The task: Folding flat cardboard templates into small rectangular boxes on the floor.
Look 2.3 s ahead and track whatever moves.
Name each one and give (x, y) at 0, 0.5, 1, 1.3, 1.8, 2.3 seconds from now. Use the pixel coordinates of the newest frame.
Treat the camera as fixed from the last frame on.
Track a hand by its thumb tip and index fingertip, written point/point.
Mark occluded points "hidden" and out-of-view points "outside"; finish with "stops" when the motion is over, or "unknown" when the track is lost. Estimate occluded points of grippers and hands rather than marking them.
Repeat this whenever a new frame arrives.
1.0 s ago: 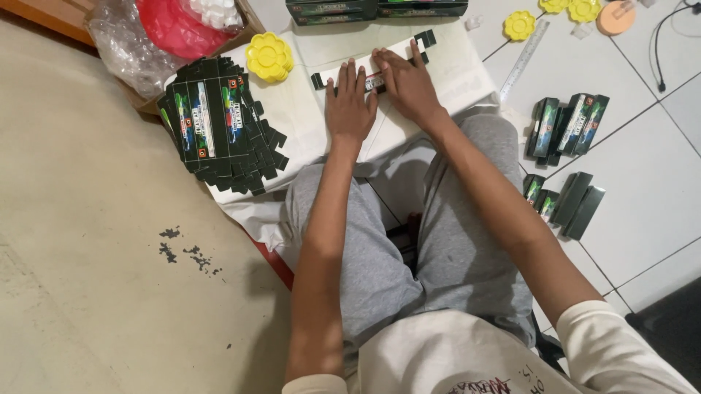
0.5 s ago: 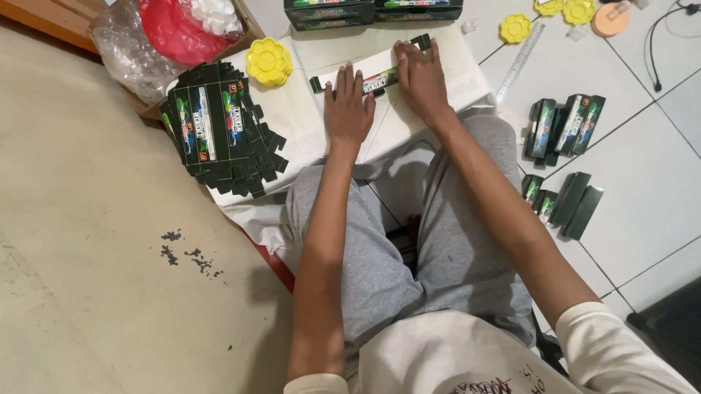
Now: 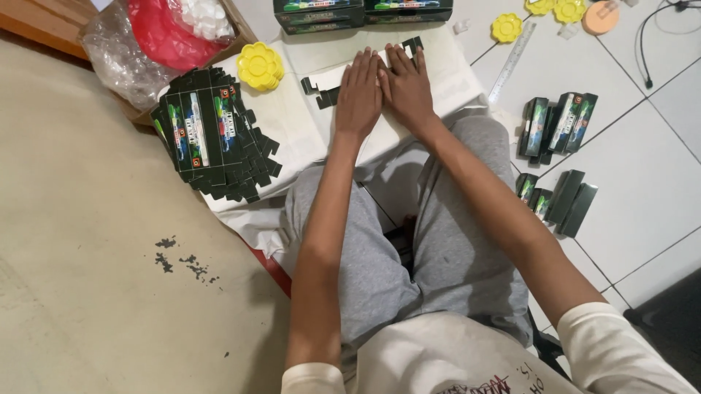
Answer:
left hand: (380, 80)/(374, 53) (375, 85)/(370, 63) (350, 91)/(341, 74) (338, 93)/(324, 76) (356, 92)/(338, 76) (357, 92)/(340, 75)
right hand: (380, 72)/(379, 54) (380, 71)/(381, 56) (384, 71)/(382, 57) (383, 70)/(381, 57) (370, 75)/(372, 49) (367, 77)/(359, 66)

